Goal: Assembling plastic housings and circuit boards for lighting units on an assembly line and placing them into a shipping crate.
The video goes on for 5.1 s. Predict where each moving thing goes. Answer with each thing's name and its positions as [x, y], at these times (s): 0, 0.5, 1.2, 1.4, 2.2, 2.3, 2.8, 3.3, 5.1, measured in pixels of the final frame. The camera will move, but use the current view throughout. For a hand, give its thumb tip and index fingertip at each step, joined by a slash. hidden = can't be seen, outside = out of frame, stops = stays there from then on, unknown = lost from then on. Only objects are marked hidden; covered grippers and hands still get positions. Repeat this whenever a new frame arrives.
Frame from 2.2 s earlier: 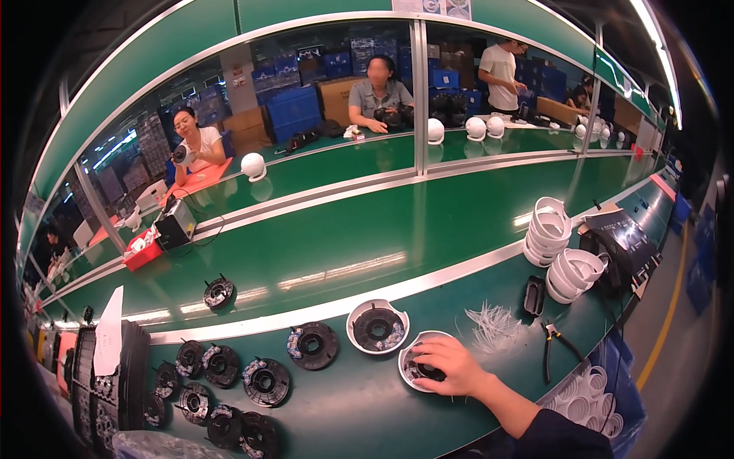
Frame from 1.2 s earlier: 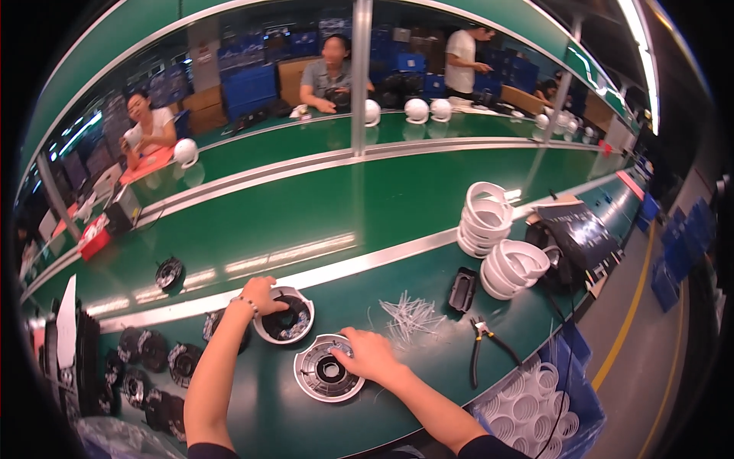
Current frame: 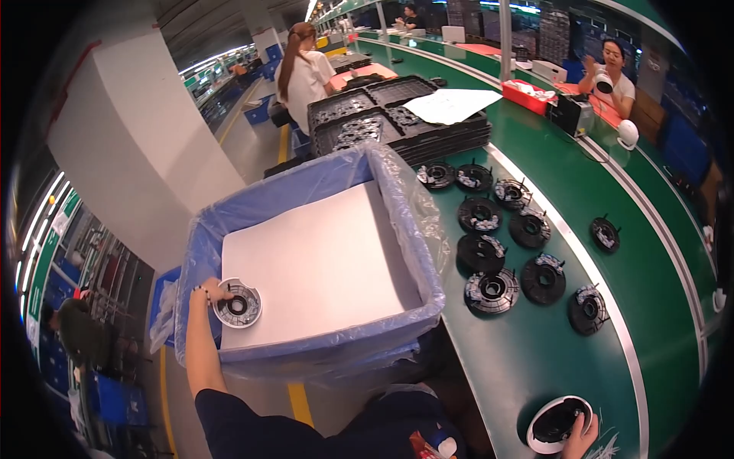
white housing with black circuit plate: [236, 303] [238, 310] [235, 310] [236, 314] [229, 330] [228, 329] hidden hidden hidden
white housing with black circuit plate: [560, 425] [560, 427] [557, 428] [557, 428] [552, 427] [552, 427] [541, 429] [563, 421] hidden
left hand: [231, 296]/[227, 293] [235, 309]/[219, 304] [225, 316]/[210, 318] [226, 286]/[208, 276] [234, 304]/[220, 299] [231, 301]/[216, 297] [274, 224]/[270, 197] [568, 417]/[584, 389] [416, 149]/[430, 127]
right hand: [579, 414]/[579, 415] [580, 413]/[583, 412] [576, 414]/[577, 415] [577, 418]/[578, 416] [574, 417]/[576, 415] [574, 417]/[577, 414] [562, 418]/[563, 419] [580, 415]/[581, 410] [552, 421]/[550, 420]

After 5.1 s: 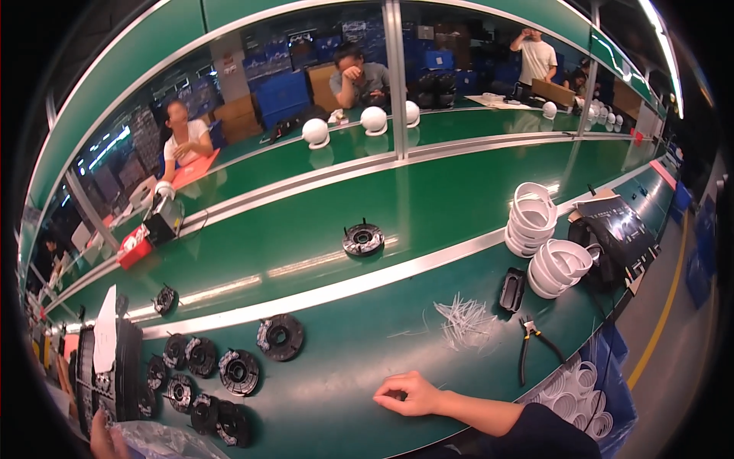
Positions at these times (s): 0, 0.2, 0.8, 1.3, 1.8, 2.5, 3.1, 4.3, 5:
black disc with circuit board: [362, 239] [362, 239] [391, 234] [377, 313] [352, 342] [338, 350] [340, 348] [336, 366] [334, 376]
white plastic housing ring: hidden hidden hidden hidden [571, 261] [577, 230] [392, 395] [346, 363] [339, 376]
left hand: [112, 430]/[100, 412] [274, 309]/[266, 289] [385, 230]/[365, 216] [368, 318]/[363, 304] [341, 343]/[340, 328] [324, 350]/[328, 336] [320, 347]/[331, 336] [308, 365]/[345, 350] [309, 352]/[341, 349]
right hand: [377, 399]/[378, 398] [385, 383]/[388, 382] [388, 368]/[396, 368] [415, 364]/[417, 360] [591, 273]/[588, 254] [558, 247]/[565, 253] [356, 397]/[372, 404] [341, 398]/[360, 331] [339, 411]/[336, 349]

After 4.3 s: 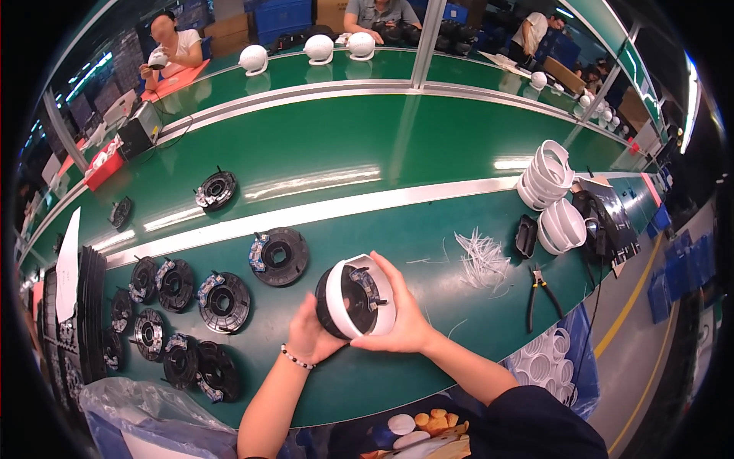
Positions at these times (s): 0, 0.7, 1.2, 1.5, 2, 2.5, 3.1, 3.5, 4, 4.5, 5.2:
black disc with circuit board: [347, 301] [344, 314] [344, 315] [346, 317] [346, 318] [345, 311] [339, 302] [348, 305] stops
white plastic housing ring: [360, 297] [349, 314] [357, 311] [349, 317] [348, 318] [345, 309] [340, 302] [354, 306] [355, 304] [347, 304] [347, 306]
black disc with circuit board: [216, 190] [216, 190] [216, 190] [216, 190] [216, 190] [216, 190] [216, 190] [216, 190] [338, 166] [387, 177] [291, 298]
left hand: [313, 300]/[353, 281] [308, 284]/[347, 280] [308, 283]/[349, 279] [311, 287]/[347, 281] [298, 281]/[356, 280] [307, 299]/[339, 279] [298, 279]/[317, 270] [324, 280]/[330, 273] [315, 277]/[325, 276] [309, 283]/[313, 276] [237, 271]/[290, 251]
right hand: [354, 342]/[377, 257] [349, 359]/[357, 279] [363, 359]/[376, 257] [353, 363]/[357, 276] [358, 360]/[352, 278] [334, 346]/[356, 272] [338, 296]/[343, 252] [327, 198]/[327, 176] [347, 192]/[348, 184] [376, 202]/[376, 189] [336, 332]/[334, 316]

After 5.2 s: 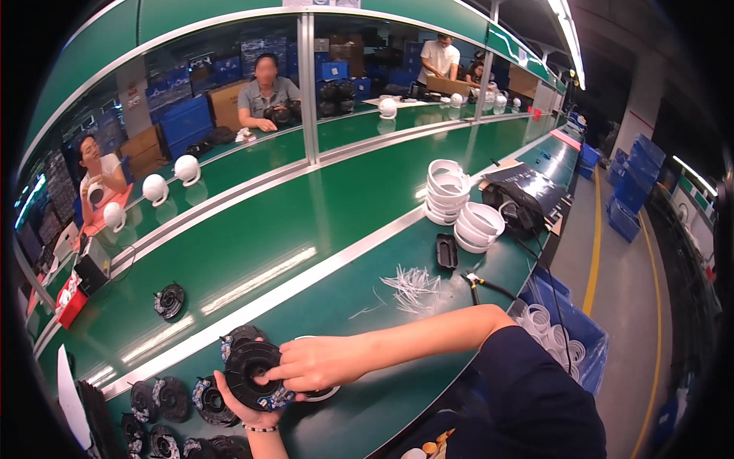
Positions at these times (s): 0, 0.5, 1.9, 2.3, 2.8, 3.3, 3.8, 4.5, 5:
black disc with circuit board: [258, 374] [247, 373] [252, 368] [251, 368] [257, 365] [275, 364] [273, 378] [270, 389] [285, 387]
white plastic housing ring: [481, 220] [474, 222] [401, 353] [395, 359] [340, 330] [279, 358] [274, 373] [270, 390] [285, 389]
left hand: [214, 370]/[249, 341] [208, 374]/[239, 338] [239, 385]/[244, 355] [238, 384]/[242, 357] [244, 377]/[237, 351] [274, 392]/[280, 351] [246, 369]/[274, 347] unknown
right hand: [307, 391]/[299, 379] [456, 218]/[462, 206] [414, 334]/[423, 330] [404, 387]/[399, 322] [361, 370]/[359, 287] [300, 397]/[296, 310] [305, 417]/[274, 336] [317, 420]/[264, 358] [325, 420]/[277, 355]

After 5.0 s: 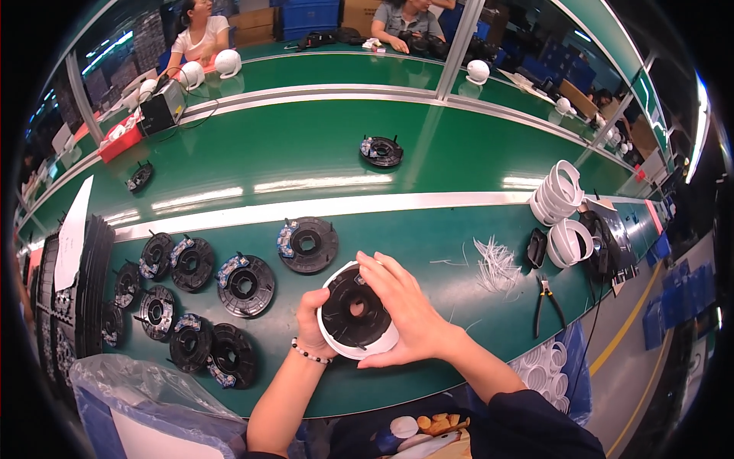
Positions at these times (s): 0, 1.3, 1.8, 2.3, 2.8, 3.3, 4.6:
black disc with circuit board: [357, 308] [399, 224] [399, 231] stops
white plastic housing ring: [358, 311] [402, 222] [400, 230] stops
black disc with circuit board: [381, 151] [381, 151] [381, 151] [423, 143] [342, 270] [331, 279] [334, 280]
white plastic housing ring: hidden hidden hidden hidden [581, 241] [581, 241] [440, 330]
left hand: [314, 287]/[358, 272] [298, 263]/[338, 259] [299, 267]/[335, 262] [298, 264]/[332, 259] [280, 255]/[339, 244] [278, 257]/[332, 238] [272, 262]/[340, 239]
right hand: [365, 358]/[363, 268] [401, 253]/[397, 238] [399, 177]/[405, 150] [424, 171]/[430, 162] [369, 311]/[370, 302] [543, 210]/[546, 208] [433, 370]/[427, 362]

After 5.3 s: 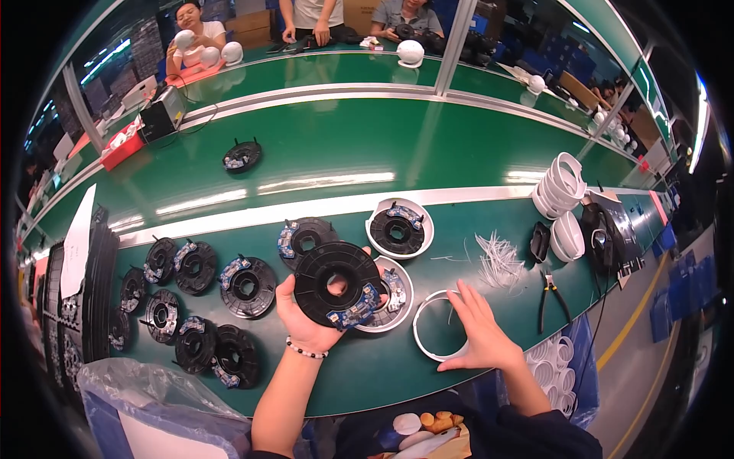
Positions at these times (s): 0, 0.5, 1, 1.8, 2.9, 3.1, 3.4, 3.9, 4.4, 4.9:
black disc with circuit board: [337, 285] [338, 286] [362, 280] [373, 288] [351, 294] [350, 297] [349, 298] [346, 296] [440, 288] [447, 289]
white plastic housing ring: [445, 326] [403, 307] [369, 281] [378, 279] [354, 299] [353, 300] [351, 301] [347, 296] [445, 286] [450, 291]
left hand: [291, 272]/[344, 242] [278, 284]/[317, 256] [313, 298]/[344, 257] [341, 314]/[363, 270] [303, 269]/[351, 255] [283, 272]/[355, 262] [301, 289]/[352, 267] [286, 278]/[329, 261] [321, 276]/[351, 267] [314, 268]/[343, 259]
right hand: [441, 365]/[451, 293] [400, 358]/[427, 266] [364, 334]/[392, 236] [369, 331]/[403, 238] [347, 353]/[371, 268] [347, 352]/[370, 264] [344, 351]/[371, 262] [353, 339]/[349, 304] [458, 317]/[451, 306] [450, 318]/[455, 294]

